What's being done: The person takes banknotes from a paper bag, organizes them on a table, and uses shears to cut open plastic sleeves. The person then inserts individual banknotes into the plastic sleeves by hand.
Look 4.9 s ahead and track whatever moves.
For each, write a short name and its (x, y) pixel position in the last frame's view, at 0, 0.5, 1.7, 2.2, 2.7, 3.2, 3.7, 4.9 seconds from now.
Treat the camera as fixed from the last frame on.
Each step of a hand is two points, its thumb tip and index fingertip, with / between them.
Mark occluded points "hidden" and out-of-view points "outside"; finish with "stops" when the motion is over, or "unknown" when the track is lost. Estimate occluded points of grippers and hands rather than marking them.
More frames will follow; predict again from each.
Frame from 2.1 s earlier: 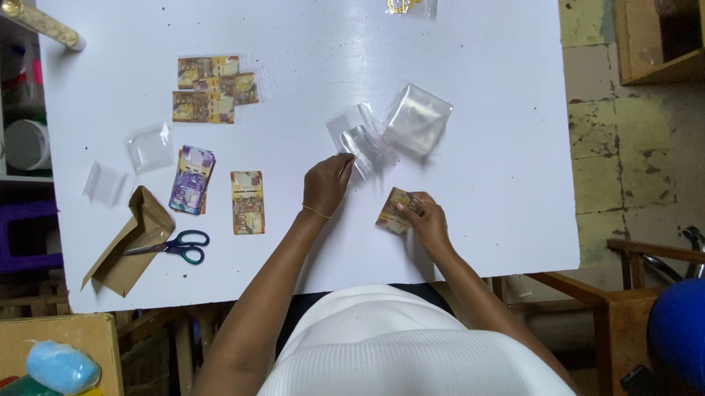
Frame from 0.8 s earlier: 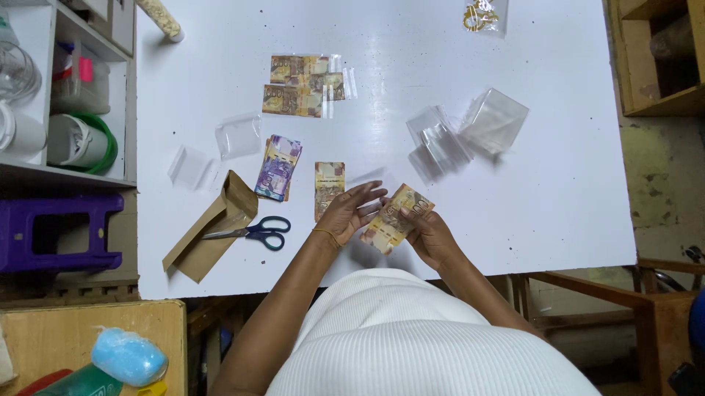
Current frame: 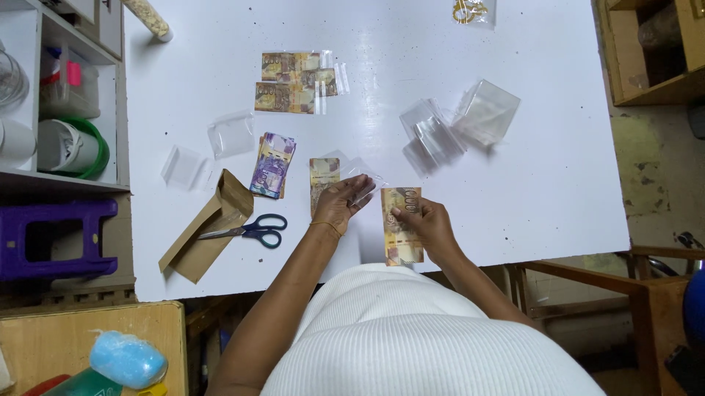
brown banknote: (402, 225) (400, 219) (386, 231) (389, 220) (383, 206) (377, 196) (373, 188) (275, 81)
clear plastic sleeve: (356, 176) (355, 171) (374, 179) (370, 180) (364, 169) (366, 180) (369, 183) (280, 79)
left hand: (363, 178)/(365, 176) (373, 178)/(370, 176) (389, 196)/(387, 181) (388, 195)/(384, 177) (381, 188)/(371, 162) (380, 190)/(363, 158) (384, 196)/(378, 181) (323, 169)/(303, 165)
right hand: (388, 210)/(393, 214) (387, 200)/(393, 208) (380, 210)/(382, 208) (385, 198)/(389, 206) (385, 197)/(388, 206) (389, 200)/(391, 204) (391, 201)/(392, 201) (422, 181)/(422, 169)

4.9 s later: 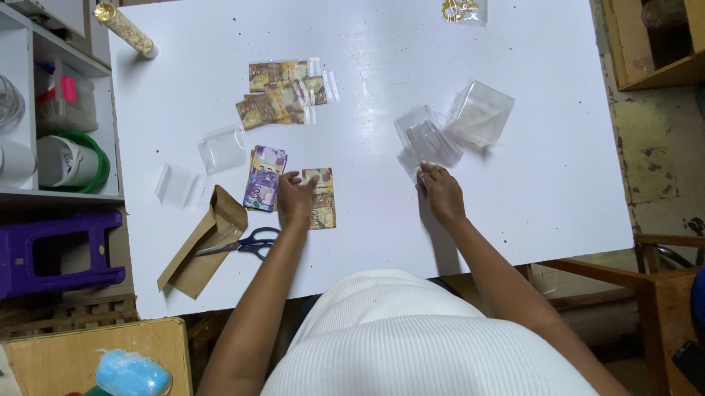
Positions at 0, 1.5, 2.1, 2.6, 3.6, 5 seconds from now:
brown banknote: (319, 198) (375, 183) (407, 188) (386, 197) (386, 211) (372, 214)
clear plastic sleeve: (419, 163) (369, 204) (346, 183) (362, 216) (323, 175) (358, 192)
left hand: (317, 178)/(297, 174) (353, 184)/(363, 177) (333, 183)/(325, 165) (354, 192)/(348, 190) (334, 173)/(331, 174) (365, 190)/(358, 179)
right hand: (419, 185)/(418, 172) (384, 206)/(390, 174) (412, 206)/(436, 170) (385, 204)/(385, 202) (398, 229)/(406, 194) (386, 209)/(382, 199)

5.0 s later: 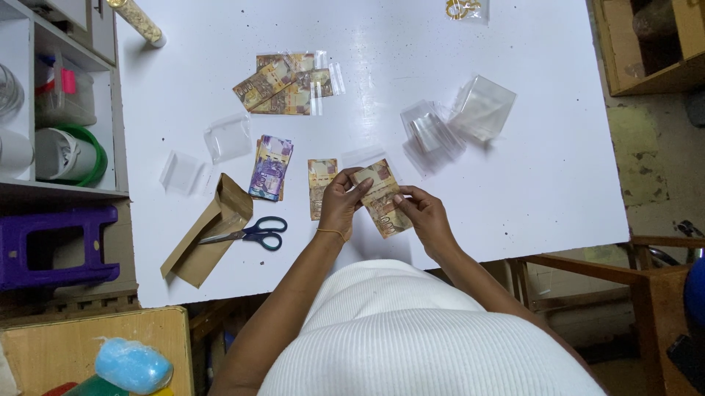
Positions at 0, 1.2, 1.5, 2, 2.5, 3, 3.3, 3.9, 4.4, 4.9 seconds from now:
brown banknote: (382, 198) (384, 185) (385, 189) (300, 123) (291, 100) stops
clear plastic sleeve: (369, 176) (380, 180) (383, 187) (304, 123) (296, 97) stops
brown banknote: (322, 186) (322, 186) (322, 186) (322, 186) (322, 186) (344, 160) (396, 175) (412, 180) (423, 177) (405, 217)
clear plastic sleeve: hidden hidden hidden (422, 158) (440, 153) (385, 173) (385, 160) (377, 180) (367, 171) (346, 163)
left hand: (372, 179)/(365, 169) (389, 193)/(372, 167) (396, 196)/(386, 182) (298, 134)/(296, 135) (325, 200)/(301, 182) (334, 184)/(326, 184) (384, 193)/(381, 186) (374, 190)/(354, 180) (374, 184)/(374, 183) (351, 165)/(352, 168)
right hand: (393, 196)/(389, 187) (396, 199)/(398, 199) (394, 198)/(400, 201) (424, 180)/(429, 160) (461, 162)/(456, 152) (428, 154)/(417, 154) (400, 145)/(393, 145) (400, 179)/(400, 177) (421, 174)/(420, 174) (406, 210)/(409, 214)

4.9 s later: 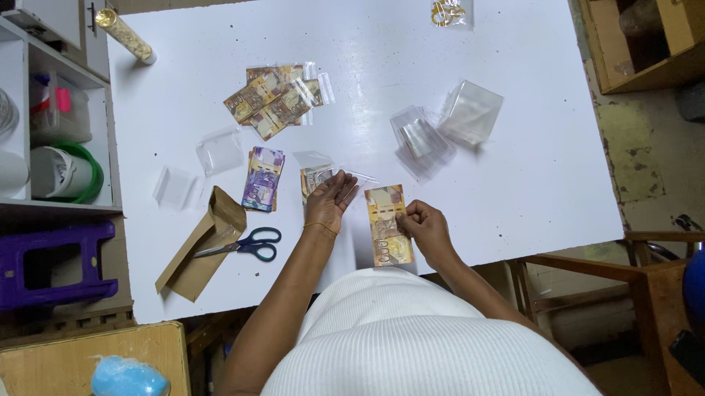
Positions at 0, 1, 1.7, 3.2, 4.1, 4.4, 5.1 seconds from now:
brown banknote: (389, 225) (382, 222) (382, 213) (374, 188) (355, 179) (289, 128) (255, 105)
clear plastic sleeve: (336, 172) (340, 162) (358, 180) (371, 184) (359, 179) (293, 126) (257, 100)
brown banknote: (316, 181) (316, 181) (316, 181) (316, 181) (316, 181) (316, 181) (339, 178)
left hand: (341, 174)/(343, 176) (355, 179)/(355, 176) (374, 192)/(369, 176) (393, 210)/(381, 196) (352, 178)/(355, 185) (303, 136)/(316, 137) (338, 186)/(334, 186)
right hand: (397, 216)/(401, 220) (385, 211)/(389, 212) (385, 204)/(386, 210) (388, 199)/(398, 206) (385, 196)/(390, 193) (393, 195)/(389, 196) (387, 193)/(373, 202)

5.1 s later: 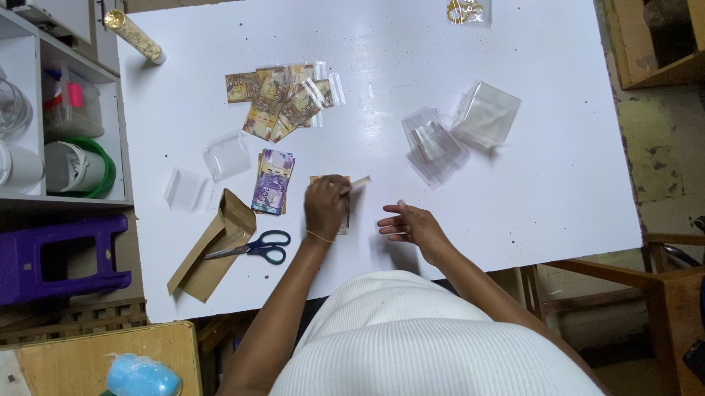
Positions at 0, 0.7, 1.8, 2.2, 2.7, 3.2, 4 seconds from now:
brown banknote: (352, 189) (482, 231) (427, 197) (405, 211) (409, 225) (405, 225) (386, 208)
clear plastic sleeve: hidden (429, 164) (380, 176) (368, 186) (352, 179) (344, 187) (358, 194)
clear plastic sleeve: hidden hidden hidden hidden (369, 193) (391, 193) (391, 193)
left hand: (349, 190)/(346, 191) (425, 170)/(405, 150) (372, 150)/(363, 135) (366, 191)/(370, 188) (353, 180)/(354, 182) (343, 173)/(345, 182) (354, 172)/(350, 185)
right hand: (400, 202)/(385, 209) (467, 231)/(466, 232) (414, 198)/(411, 193) (395, 202)/(392, 195) (399, 211)/(399, 207) (404, 223)/(400, 212) (394, 202)/(384, 185)

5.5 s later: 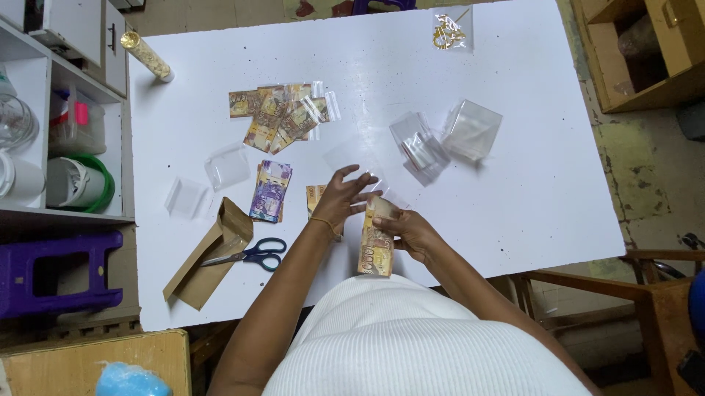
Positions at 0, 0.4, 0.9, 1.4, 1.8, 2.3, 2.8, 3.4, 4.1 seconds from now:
brown banknote: (379, 236) (382, 235) (384, 234) (380, 226) (382, 219) (379, 205) (380, 203) (381, 206) (296, 146)
clear plastic sleeve: (355, 171) (346, 167) (361, 182) (363, 189) (367, 195) (365, 188) (377, 200) (380, 205) (302, 144)
left hand: (372, 172)/(361, 168) (375, 198)/(362, 182) (377, 202)/(366, 184) (338, 176)/(363, 173) (378, 197)/(374, 194) (382, 202)/(377, 195) (380, 202)/(375, 198) (383, 202)/(377, 211) (340, 191)/(335, 186)
right hand: (370, 218)/(372, 216) (369, 221)/(381, 209) (379, 214)/(377, 213) (376, 216)/(378, 218) (385, 210)/(385, 218) (390, 209)/(396, 215) (392, 208)/(397, 206) (392, 213)/(396, 211) (402, 213)/(408, 213)

